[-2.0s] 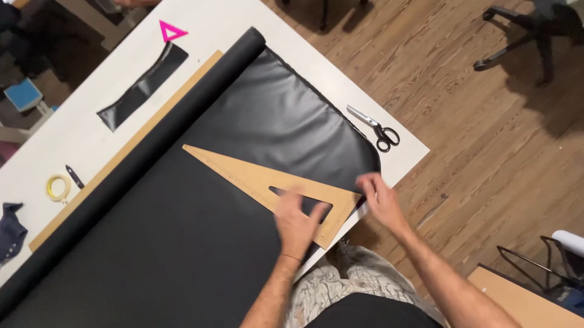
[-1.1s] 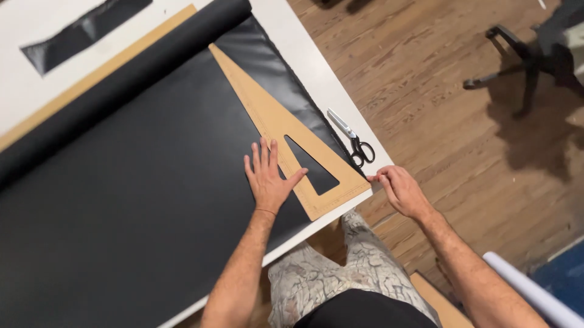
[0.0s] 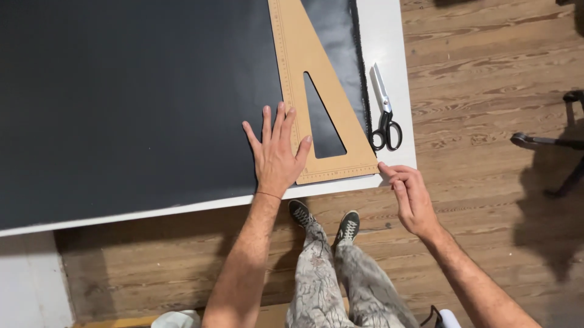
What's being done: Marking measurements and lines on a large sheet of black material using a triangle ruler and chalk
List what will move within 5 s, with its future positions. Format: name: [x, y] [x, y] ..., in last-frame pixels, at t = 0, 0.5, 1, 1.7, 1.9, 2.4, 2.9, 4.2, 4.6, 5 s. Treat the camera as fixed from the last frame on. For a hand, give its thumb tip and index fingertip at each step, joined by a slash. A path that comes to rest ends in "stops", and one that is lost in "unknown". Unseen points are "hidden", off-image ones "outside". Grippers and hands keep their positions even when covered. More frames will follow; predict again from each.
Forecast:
large wooden triangle ruler: [307, 72] [309, 80] [309, 86] [310, 82] [309, 81] [307, 82] [310, 71] [299, 56] [303, 64] [307, 67]
small piece of red chalk: [393, 180] [394, 185] [392, 189] [394, 188] [393, 188] [398, 179] [403, 171] [266, 14] [267, 22] [266, 23]
left hand: [310, 137]/[294, 109] [315, 151]/[295, 116] [310, 141]/[294, 117] [314, 143]/[294, 116] [313, 144]/[293, 115] [314, 148]/[293, 119] [317, 138]/[294, 109] [321, 61]/[298, 35] [324, 73]/[299, 43] [327, 78]/[301, 46]
right hand: [398, 181]/[390, 185] [399, 185]/[392, 188] [398, 188]/[391, 191] [400, 185]/[393, 190] [398, 186]/[392, 191] [396, 189]/[392, 196] [408, 170]/[401, 171] [269, 17]/[264, 14] [268, 23]/[268, 21] [267, 22]/[268, 21]

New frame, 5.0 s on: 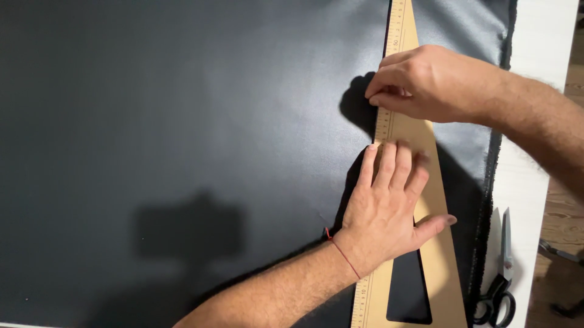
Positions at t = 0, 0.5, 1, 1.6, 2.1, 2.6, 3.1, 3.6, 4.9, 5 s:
large wooden triangle ruler: [422, 190] [422, 192] [423, 194] [421, 205] [343, 195] [255, 182] [254, 186] [253, 186] [256, 171] [254, 170]
small piece of red chalk: [369, 99] [363, 102] hidden hidden hidden hidden hidden hidden [225, 81] [226, 81]
left hand: [454, 220]/[420, 154] [454, 222]/[422, 155] [459, 221]/[422, 155] [405, 299]/[380, 255] [322, 283]/[301, 245] [241, 268]/[217, 228] [241, 271]/[217, 231] [240, 271]/[215, 232] [280, 182]/[233, 127] [276, 182]/[232, 125]
right hand: [372, 100]/[372, 96] [366, 104]/[366, 100] [372, 97]/[371, 100] [467, 243]/[455, 241] [387, 234]/[381, 225] [297, 224]/[298, 212] [291, 232]/[298, 211] [295, 229]/[298, 197] [229, 82]/[228, 81] [227, 83]/[231, 81]

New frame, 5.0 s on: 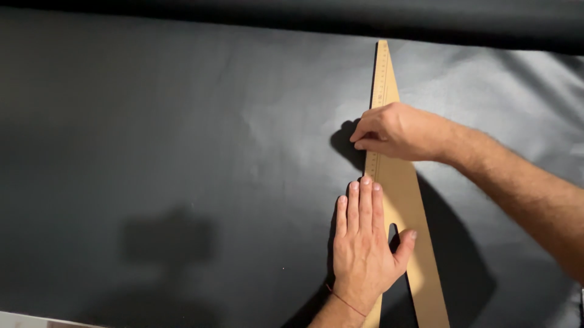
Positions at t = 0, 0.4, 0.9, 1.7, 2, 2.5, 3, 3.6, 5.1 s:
large wooden triangle ruler: [394, 220] [395, 225] [394, 224] [399, 234] [377, 240] [269, 207] [264, 211] [257, 212] [254, 221]
small piece of red chalk: [354, 143] [350, 145] [353, 146] hidden hidden hidden hidden hidden [244, 139]
left hand: [412, 230]/[376, 184] [410, 236]/[375, 187] [410, 233]/[376, 186] [401, 241]/[378, 201] [375, 253]/[357, 210] [268, 212]/[249, 178] [264, 213]/[246, 179] [256, 216]/[240, 183] [254, 221]/[235, 184]
right hand: [357, 146]/[355, 142] [353, 147]/[352, 145] [356, 147]/[360, 148] [441, 163]/[439, 164] [413, 299]/[412, 281] [301, 253]/[295, 250] [295, 256]/[290, 252] [282, 254]/[281, 257] [248, 139]/[246, 138]

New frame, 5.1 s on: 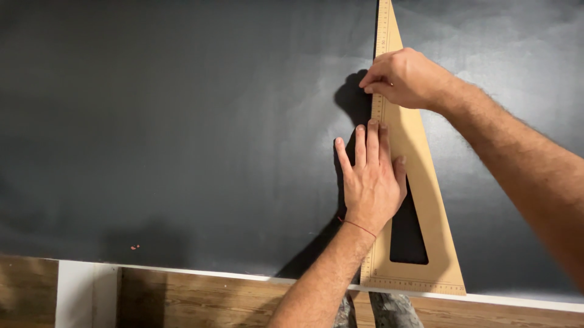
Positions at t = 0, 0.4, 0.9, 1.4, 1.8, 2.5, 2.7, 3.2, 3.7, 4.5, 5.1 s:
large wooden triangle ruler: [403, 158] [403, 157] [402, 156] [329, 155] [253, 145] [237, 142] [233, 142] [234, 137] [238, 142] [238, 144] [231, 143]
small piece of red chalk: [363, 88] [363, 88] [376, 76] hidden hidden hidden hidden hidden [251, 183] [213, 70] [218, 73]
left hand: [400, 159]/[382, 124] [400, 159]/[383, 125] [400, 160]/[382, 130] [328, 154]/[310, 123] [255, 142]/[235, 110] [240, 143]/[221, 112] [233, 143]/[214, 112] [234, 137]/[215, 106] [237, 141]/[221, 112] [238, 147]/[217, 113] [232, 146]/[208, 112]
right hand: [370, 87]/[365, 87] [369, 86]/[364, 86] [382, 81]/[379, 80] [352, 217]/[349, 206] [272, 203]/[270, 188] [257, 200]/[255, 193] [259, 193]/[255, 188] [257, 189]/[256, 185] [259, 194]/[259, 191] [217, 70]/[219, 68] [221, 71]/[221, 72]

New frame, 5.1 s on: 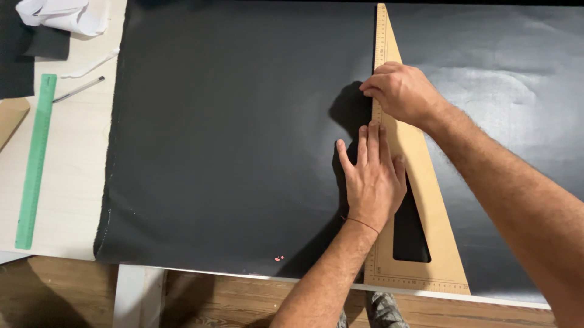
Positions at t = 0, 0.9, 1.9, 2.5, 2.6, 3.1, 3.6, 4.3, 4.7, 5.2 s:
large wooden triangle ruler: [401, 156] [401, 159] [282, 155] [255, 151] [250, 151] [254, 153] [259, 151] [254, 150] [255, 151] [248, 154]
small piece of red chalk: [362, 90] [364, 97] [299, 237] [271, 231] [269, 230] [287, 187] [244, 81] [247, 85] [241, 83] [257, 106]
left hand: [397, 159]/[379, 126] [399, 162]/[381, 129] [284, 154]/[267, 123] [259, 149]/[241, 118] [253, 151]/[237, 120] [252, 152]/[238, 122] [258, 151]/[242, 122] [253, 150]/[239, 122] [252, 150]/[238, 124] [245, 154]/[237, 130]
right hand: [369, 88]/[363, 89] [369, 99]/[366, 96] [305, 241]/[303, 237] [277, 236]/[276, 231] [274, 234]/[271, 233] [288, 190]/[287, 185] [245, 83]/[250, 80] [248, 84]/[252, 83] [240, 83]/[246, 83] [260, 109]/[261, 107]

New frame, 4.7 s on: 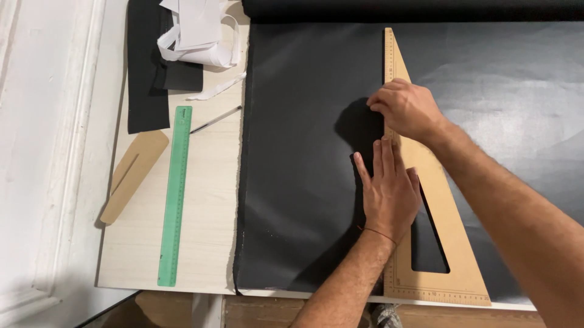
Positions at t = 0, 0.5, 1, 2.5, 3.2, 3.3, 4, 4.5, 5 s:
large wooden triangle ruler: [416, 169] [405, 173] [312, 168] [294, 167] [303, 166] [302, 166] [297, 166] [303, 174] [313, 172]
small piece of red chalk: [370, 105] [399, 126] [321, 206] [304, 201] [279, 97] [274, 101] [276, 104] hidden hidden
left hand: [412, 168]/[394, 143] [403, 172]/[386, 150] [312, 165]/[292, 140] [299, 166]/[282, 141] [299, 166]/[282, 147] [300, 166]/[282, 146] [296, 166]/[278, 145] [304, 175]/[283, 147] [356, 204]/[282, 186]
right hand: [369, 105]/[375, 104] [404, 128]/[404, 127] [327, 205]/[324, 205] [310, 201]/[309, 197] [282, 102]/[279, 97] [279, 103]/[276, 99] [279, 106]/[280, 101] [356, 170]/[354, 164] [495, 311]/[497, 301]

